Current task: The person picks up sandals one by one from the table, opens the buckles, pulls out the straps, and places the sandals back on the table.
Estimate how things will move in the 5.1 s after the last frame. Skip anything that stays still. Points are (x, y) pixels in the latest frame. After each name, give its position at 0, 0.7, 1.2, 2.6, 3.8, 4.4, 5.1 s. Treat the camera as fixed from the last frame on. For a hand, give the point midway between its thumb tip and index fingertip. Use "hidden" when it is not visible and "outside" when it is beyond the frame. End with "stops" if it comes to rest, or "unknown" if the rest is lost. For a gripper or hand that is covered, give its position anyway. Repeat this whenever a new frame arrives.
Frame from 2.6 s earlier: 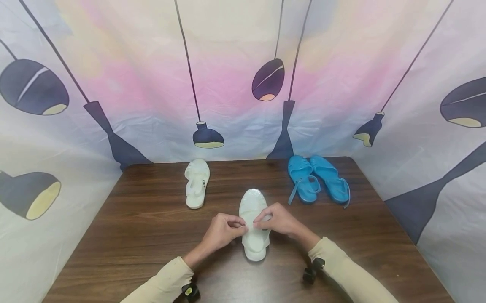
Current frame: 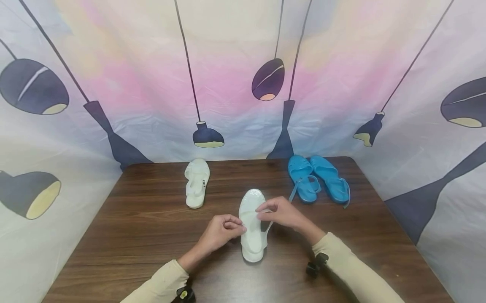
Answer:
white sandal: (253, 226) (252, 225) (253, 224) (251, 224) (231, 181) (224, 180) (221, 181)
left hand: (238, 229) (239, 227) (236, 227) (237, 233) (217, 185) (211, 180) (212, 190)
right hand: (251, 215) (251, 208) (263, 217) (252, 232) (232, 185) (224, 182) (221, 185)

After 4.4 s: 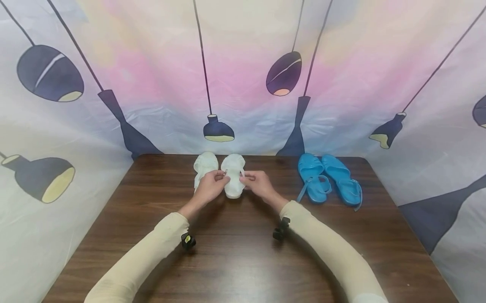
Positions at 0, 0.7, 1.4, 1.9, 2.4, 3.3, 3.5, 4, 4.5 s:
left hand: (220, 175) (221, 185) (234, 191) (266, 179) (289, 172) (308, 176) (308, 178) (307, 182) (302, 180)
right hand: (233, 177) (229, 181) (246, 169) (284, 166) (314, 168) (321, 175) (320, 175) stops

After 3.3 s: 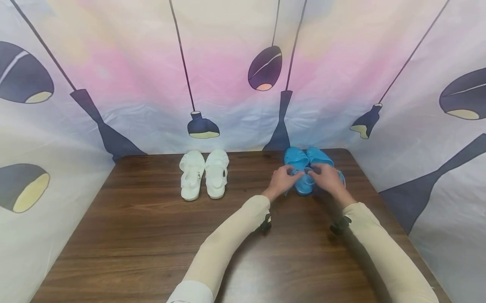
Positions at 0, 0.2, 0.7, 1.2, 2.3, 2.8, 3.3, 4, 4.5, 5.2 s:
blue sandal: (300, 171) (300, 171) (299, 171) (297, 172) (262, 185) (253, 198) (251, 204) stops
left hand: (293, 170) (293, 172) (292, 176) (288, 174) (254, 189) (244, 205) (242, 212) (234, 212) (231, 214) (231, 219)
right hand: (306, 168) (305, 168) (305, 169) (302, 169) (271, 185) (259, 199) (257, 207) (247, 204) (237, 210) (237, 214)

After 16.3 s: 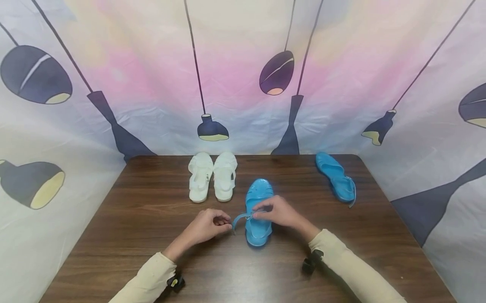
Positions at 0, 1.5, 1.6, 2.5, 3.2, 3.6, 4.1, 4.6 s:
left hand: (225, 224) (246, 216) stops
right hand: (246, 215) (249, 214) (250, 214) (246, 215) (258, 211) (254, 206) (247, 215) (248, 214)

